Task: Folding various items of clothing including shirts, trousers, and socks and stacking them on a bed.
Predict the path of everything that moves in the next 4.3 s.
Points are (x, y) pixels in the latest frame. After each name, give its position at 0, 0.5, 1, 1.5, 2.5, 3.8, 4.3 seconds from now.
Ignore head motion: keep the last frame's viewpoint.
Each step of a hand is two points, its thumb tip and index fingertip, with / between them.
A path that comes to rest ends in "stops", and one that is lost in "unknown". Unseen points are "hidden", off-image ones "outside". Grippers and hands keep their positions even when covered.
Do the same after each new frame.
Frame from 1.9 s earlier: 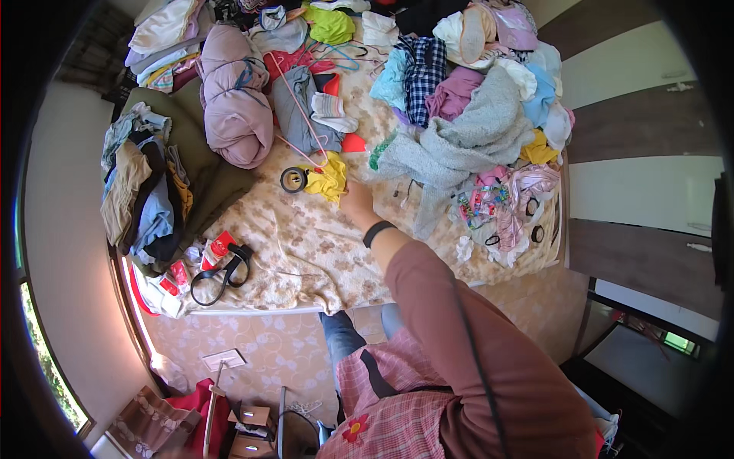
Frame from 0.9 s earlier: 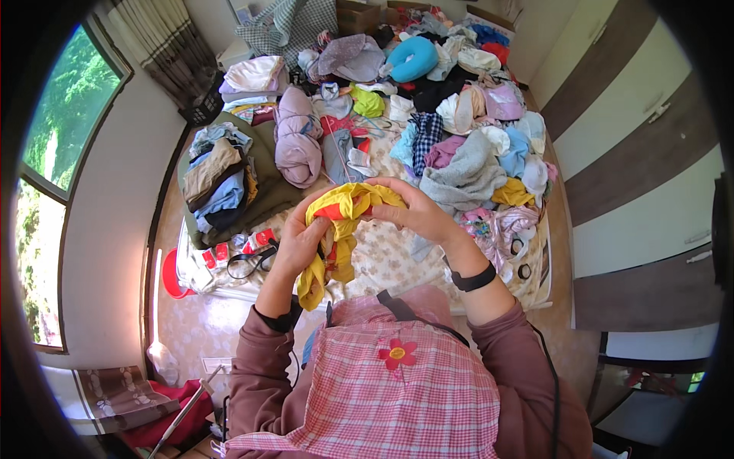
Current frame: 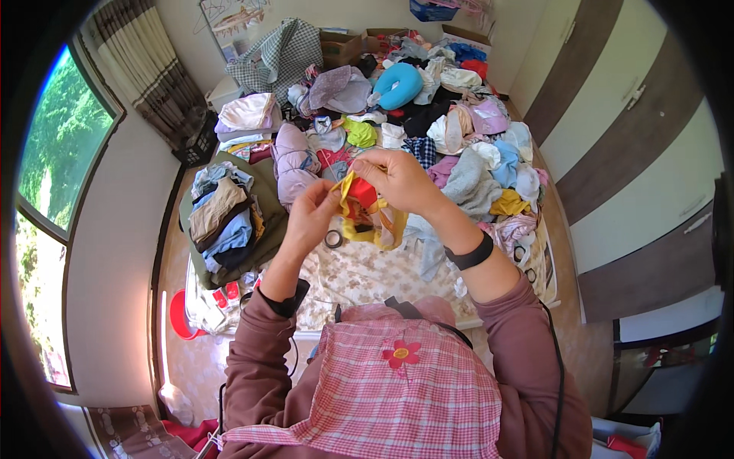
yellow patterned shorts: (367, 209) (315, 159) (376, 185) (359, 211) (342, 215) (362, 263) (347, 250)
left hand: (339, 193)/(343, 193) (282, 111)/(299, 114) (342, 190)/(329, 171) (344, 190)/(348, 186) (283, 202)/(280, 189) (326, 252)/(327, 259) (360, 247)/(341, 242)
right hand: (357, 167)/(358, 170) (387, 177)/(376, 171) (384, 134)/(372, 128) (383, 169)/(401, 139) (407, 178)/(394, 169) (393, 241)/(401, 241) (351, 234)/(351, 235)

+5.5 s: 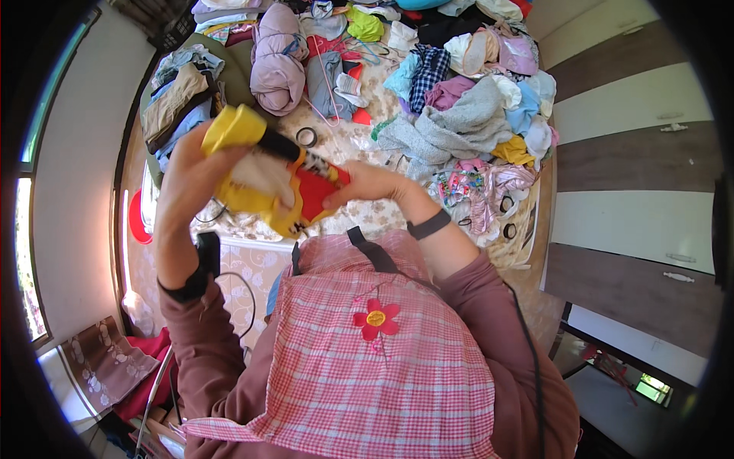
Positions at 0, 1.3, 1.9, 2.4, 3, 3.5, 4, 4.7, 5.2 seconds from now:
yellow patterned shorts: (275, 178) (310, 321) (314, 334) (331, 368) (340, 368) (349, 369) (334, 356) (336, 337) (327, 327)
black tape roll: (306, 138) (306, 138) (306, 138) (306, 138) (306, 138) (306, 138) (306, 138) (302, 135) (298, 112)
cream floral blanket: (356, 212) (356, 212) (356, 212) (356, 212) (356, 212) (292, 211) (297, 188) stops
left hand: (245, 151)/(249, 137) (305, 347)/(302, 343) (313, 360)/(309, 357) (318, 390)/(315, 388) (330, 400)/(328, 389) (345, 394)/(344, 392) (335, 389)/(329, 378) (334, 369)/(330, 358) (330, 358)/(325, 347)
right hand: (329, 208)/(321, 198) (359, 168)/(362, 163) (329, 229)/(327, 229) (314, 336)/(299, 336) (305, 339)/(306, 337) (255, 251)/(256, 248) (264, 212)/(259, 201) (305, 148)/(306, 140) (317, 165)/(314, 150)

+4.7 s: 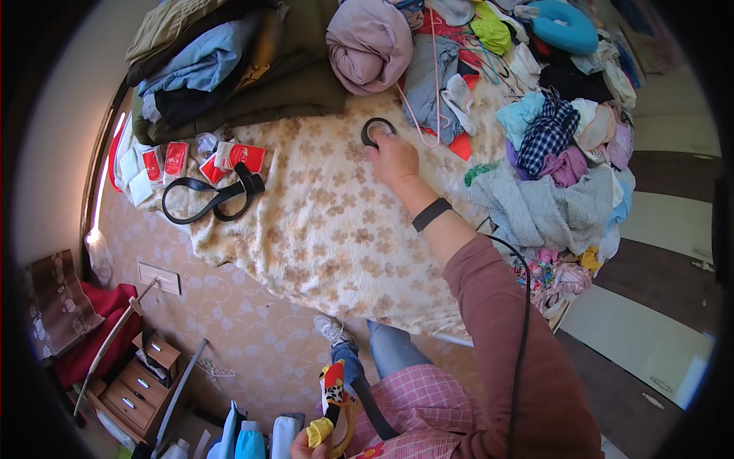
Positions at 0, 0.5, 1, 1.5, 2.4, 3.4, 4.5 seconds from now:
yellow patterned shorts: (333, 407) (330, 405) (307, 392) (318, 180) (322, 203) stops
black tape roll: (377, 133) (389, 99) stops
clear plastic bag: (468, 177) (468, 177) (468, 177) (468, 177) (391, 333) (375, 357) (219, 143)
left hand: (321, 441)/(319, 427) (324, 439)/(320, 425) (296, 422)/(288, 408) (281, 222)/(275, 208) (371, 355)/(355, 314) (297, 340)/(305, 332) (196, 156)/(207, 161)
right hand: (371, 151)/(375, 140) (379, 184)/(384, 160) (386, 259)/(377, 258) (431, 245)/(429, 235) (453, 295)/(436, 295) (496, 299)/(491, 297) (488, 371)/(486, 370)

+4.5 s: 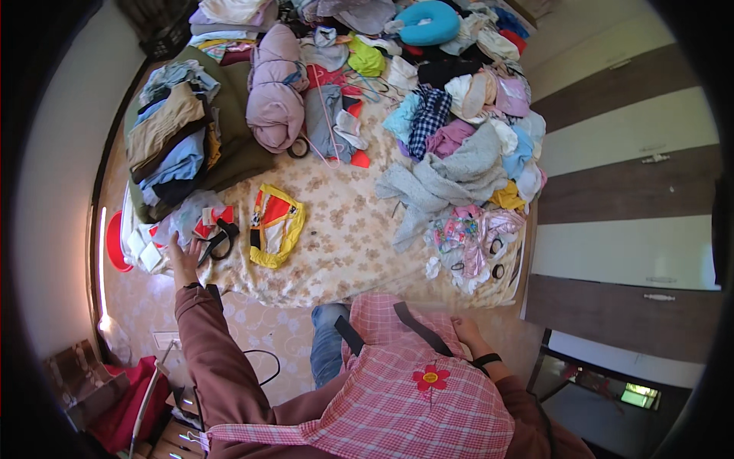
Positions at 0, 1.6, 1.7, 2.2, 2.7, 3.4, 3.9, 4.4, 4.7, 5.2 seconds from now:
grey-blue long-sleeved shirt: (327, 122) (395, 163) (433, 178) (551, 224) (501, 198) (527, 176) (504, 189) (489, 215) (504, 217) (509, 219)
clear plastic bag: (189, 218) (176, 247) stops
left hand: (175, 232)/(182, 234) (318, 299)/(315, 290) (352, 267)/(337, 244) (492, 194)/(502, 169) (524, 111)/(523, 112) (456, 62)/(463, 70) (378, 31)/(409, 39) (565, 144)/(552, 140) (440, 174)/(451, 117) (433, 212)/(434, 206)
right hand: (450, 319)/(450, 320) (417, 173)/(414, 176) (464, 178)/(450, 175) (613, 226)/(603, 201) (577, 216)/(537, 191) (610, 187)/(598, 161) (599, 194)/(591, 173) (493, 207)/(520, 147) (554, 171)/(535, 156) (570, 194)/(554, 172)

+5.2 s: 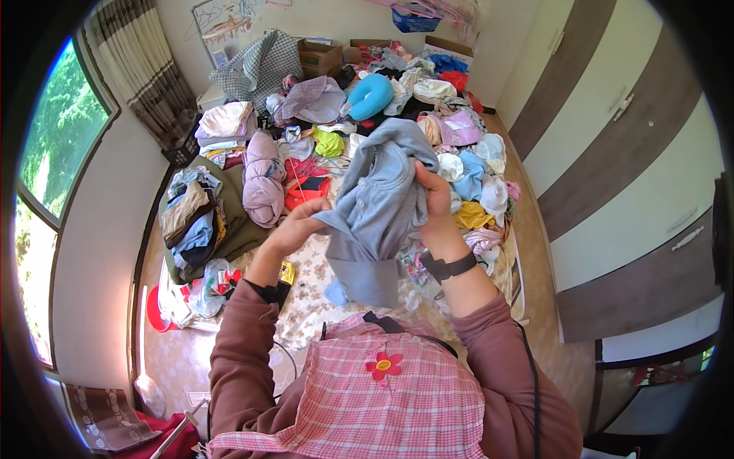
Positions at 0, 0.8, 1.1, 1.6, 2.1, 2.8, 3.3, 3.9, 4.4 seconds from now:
grey-blue long-sleeved shirt: (376, 207) (360, 245) (375, 268) (345, 303) (299, 362) (272, 321) (275, 295) (333, 307) (306, 424)
left hand: (332, 222)/(331, 218) (308, 213)/(300, 218) (335, 234)/(317, 237) (289, 299)/(289, 291) (273, 359)/(274, 351) (188, 331)/(182, 312) (160, 271)/(151, 265) (207, 292)/(211, 288) (133, 381)/(137, 378)
right hand: (420, 164)/(395, 156) (437, 230)/(438, 218) (410, 235)/(405, 214) (384, 268)/(381, 264) (308, 309)/(296, 281) (381, 162)/(367, 154) (369, 223)/(361, 197) (433, 219)/(441, 198) (598, 294)/(615, 290)

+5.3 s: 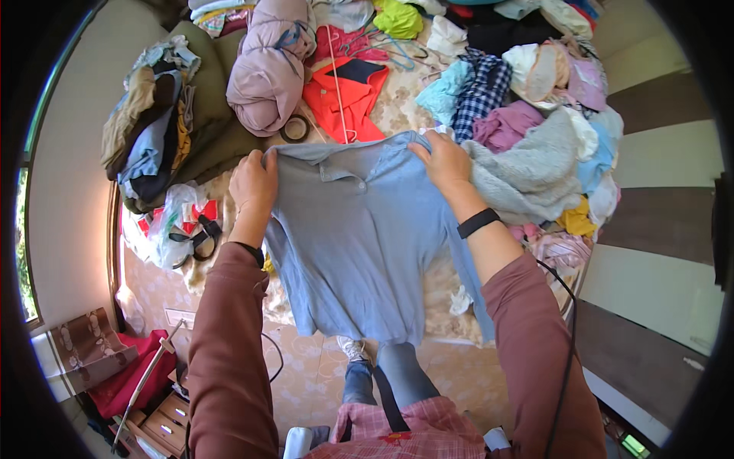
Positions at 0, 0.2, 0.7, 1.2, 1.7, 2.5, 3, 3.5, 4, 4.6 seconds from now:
grey-blue long-sleeved shirt: (358, 235) (364, 221) (369, 227) (370, 227) (369, 229) (371, 228) (363, 230) (382, 245) (381, 234) (364, 233)
left hand: (277, 156)/(264, 160) (298, 155)/(291, 151) (335, 164)/(328, 171) (360, 168)/(356, 165) (365, 179)/(365, 163) (381, 336)/(385, 331) (432, 348)/(432, 341) (479, 358)/(482, 321) (407, 295)/(411, 290) (282, 189)/(282, 195)
right hand: (415, 149)/(430, 139) (423, 142)/(433, 124) (371, 153)/(374, 154) (352, 135)/(356, 152) (370, 145)/(373, 142) (480, 292)/(491, 276) (497, 313)/(507, 306) (477, 320)/(480, 312) (475, 297)/(482, 266) (438, 220)/(446, 215)

